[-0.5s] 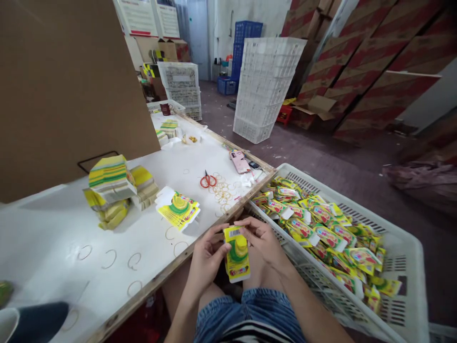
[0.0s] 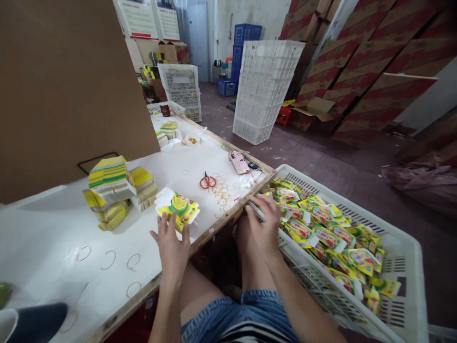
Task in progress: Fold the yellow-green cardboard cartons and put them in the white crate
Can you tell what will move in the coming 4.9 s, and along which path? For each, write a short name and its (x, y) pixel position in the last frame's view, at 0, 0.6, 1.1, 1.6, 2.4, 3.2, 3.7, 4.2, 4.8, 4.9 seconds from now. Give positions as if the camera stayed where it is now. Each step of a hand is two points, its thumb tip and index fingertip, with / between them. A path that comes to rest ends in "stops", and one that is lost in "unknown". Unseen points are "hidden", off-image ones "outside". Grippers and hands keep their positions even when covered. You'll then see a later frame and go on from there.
yellow-green cardboard carton: (180, 207) (185, 207) (212, 236) (217, 226) (232, 249) (228, 246) (228, 247) (230, 248) (266, 211) hidden
left hand: (187, 222)/(179, 211) (182, 223)/(169, 211) (207, 237)/(210, 220) (214, 229)/(197, 215) (226, 247)/(218, 220) (224, 240)/(222, 223) (225, 241)/(223, 224) (226, 239)/(222, 224) (210, 225)/(207, 211) (194, 221)/(188, 207)
right hand: (248, 205)/(247, 197) (201, 210)/(203, 211) (218, 234)/(216, 225) (224, 233)/(224, 216) (237, 228)/(232, 215) (231, 235)/(230, 221) (231, 235)/(228, 221) (233, 227)/(228, 222) (270, 211)/(264, 209) (274, 203)/(273, 197)

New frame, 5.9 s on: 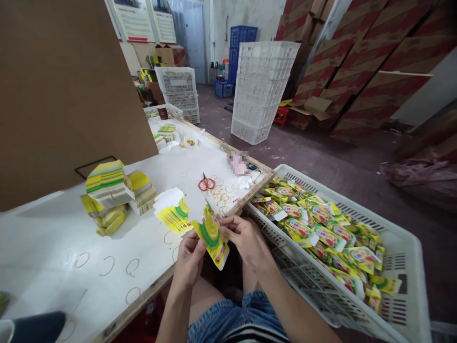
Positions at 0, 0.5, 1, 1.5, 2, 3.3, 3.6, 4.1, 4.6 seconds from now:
yellow-green cardboard carton: (212, 237) (229, 230) (231, 233) (248, 260) (244, 252) hidden hidden hidden hidden
yellow-green cardboard carton: (175, 212) (175, 212) (175, 212) (175, 212) (175, 212) (175, 212) (181, 213) (217, 243) (228, 230)
left hand: (206, 240)/(214, 227) (221, 230)/(218, 219) (226, 234)/(211, 219) (242, 259)/(233, 242) (237, 245)/(234, 229) (202, 228)/(193, 214) (201, 232)/(193, 219) (211, 245)/(217, 228) (222, 231)/(214, 218)
right hand: (218, 229)/(219, 225) (233, 229)/(233, 233) (236, 232)/(237, 218) (248, 234)/(244, 246) (248, 233)/(240, 229) (229, 205)/(226, 202) (195, 210)/(195, 210) (222, 234)/(221, 229) (232, 232)/(234, 236)

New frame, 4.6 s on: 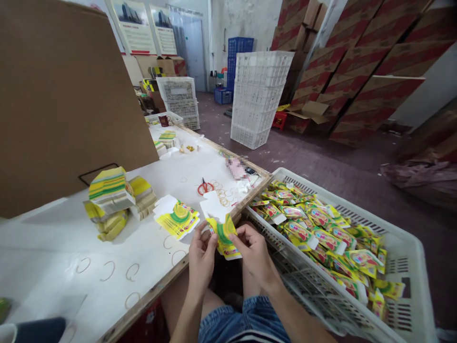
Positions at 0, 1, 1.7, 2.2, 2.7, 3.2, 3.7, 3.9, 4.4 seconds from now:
yellow-green cardboard carton: (224, 232) (237, 260) (233, 255) (261, 216) hidden hidden hidden hidden hidden
yellow-green cardboard carton: (178, 217) (178, 217) (178, 217) (178, 217) (178, 218) (204, 237) (222, 238) (225, 231) (229, 248)
left hand: (218, 234)/(211, 222) (232, 255)/(227, 231) (232, 250)/(225, 230) (222, 240)/(214, 222) (196, 234)/(189, 224) (197, 238)/(203, 223) (215, 236)/(218, 230) (222, 236)/(206, 220) (225, 250)/(217, 230)
right hand: (229, 234)/(231, 239) (245, 230)/(240, 220) (232, 243)/(233, 231) (261, 218)/(259, 214) (189, 216)/(191, 212) (213, 229)/(215, 226) (225, 237)/(227, 240) (229, 235)/(231, 230) unknown

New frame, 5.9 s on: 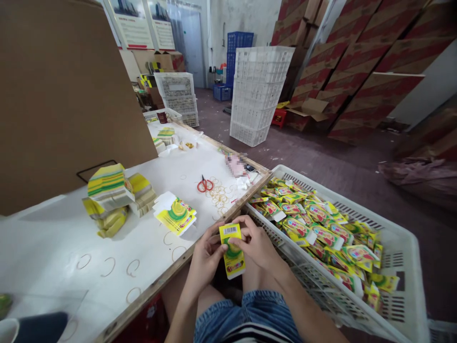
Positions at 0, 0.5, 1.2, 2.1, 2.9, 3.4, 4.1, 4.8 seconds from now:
yellow-green cardboard carton: (176, 213) (176, 213) (176, 213) (214, 238) (233, 244) (235, 239) (238, 245) (235, 239)
left hand: (230, 244)/(226, 223) (231, 244)/(228, 224) (195, 231)/(187, 219) (205, 240)/(208, 225) (227, 234)/(226, 222) (242, 242)/(233, 223) (245, 247)/(243, 232) (243, 244)/(242, 232)
right hand: (233, 239)/(233, 226) (235, 238)/(234, 226) (224, 205)/(224, 201) (216, 230)/(218, 226) (235, 240)/(234, 231) (242, 238)/(235, 230) (238, 242)/(235, 247) (234, 236)/(231, 242)

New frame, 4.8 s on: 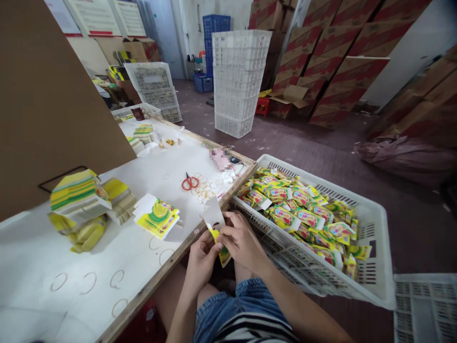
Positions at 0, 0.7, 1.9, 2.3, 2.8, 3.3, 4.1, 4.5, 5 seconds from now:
yellow-green cardboard carton: (219, 238) (221, 237) (227, 248) (229, 252) (233, 246) hidden hidden hidden hidden
yellow-green cardboard carton: (158, 216) (158, 216) (158, 216) (158, 216) (158, 216) (159, 220) (203, 237) (214, 233) (221, 246)
left hand: (226, 242)/(227, 230) (218, 236)/(210, 225) (225, 250)/(222, 227) (227, 250)/(222, 228) (224, 243)/(218, 223) (178, 232)/(165, 219) (201, 245)/(204, 228) (211, 241)/(214, 221) (218, 242)/(222, 227)
right hand: (218, 236)/(216, 242) (223, 230)/(224, 229) (230, 242)/(224, 227) (233, 230)/(226, 225) (245, 223)/(242, 223) (183, 215)/(183, 208) (210, 235)/(212, 226) (221, 229)/(225, 228) (223, 234)/(221, 229)

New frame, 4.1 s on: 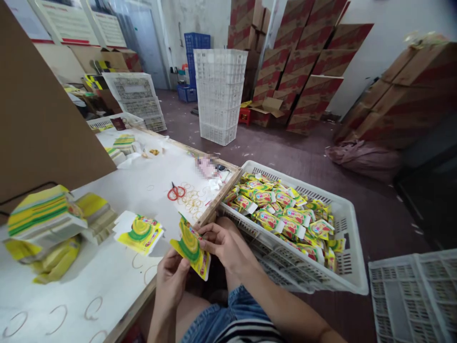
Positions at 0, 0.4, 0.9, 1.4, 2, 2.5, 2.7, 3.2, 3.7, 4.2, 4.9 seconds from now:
yellow-green cardboard carton: (191, 248) (204, 242) (210, 255) (211, 249) (212, 249) (213, 245) (214, 248) (222, 257) (220, 256) (226, 258) (271, 210)
left hand: (189, 257)/(193, 238) (200, 251)/(202, 230) (207, 252)/(211, 236) (205, 245)/(207, 238) (207, 246)/(206, 245) (208, 246)/(194, 233) (208, 249)/(195, 230) (216, 257)/(204, 231) (216, 253)/(213, 235) (217, 251)/(211, 234) (166, 248)/(156, 234)
right hand: (199, 245)/(201, 236) (210, 238)/(214, 237) (211, 242)/(210, 237) (213, 237)/(213, 243) (215, 237)/(220, 248) (218, 234)/(218, 221) (219, 237)/(215, 223) (222, 234)/(217, 224) (222, 245)/(217, 233) (230, 232)/(225, 229) (160, 227)/(161, 225)

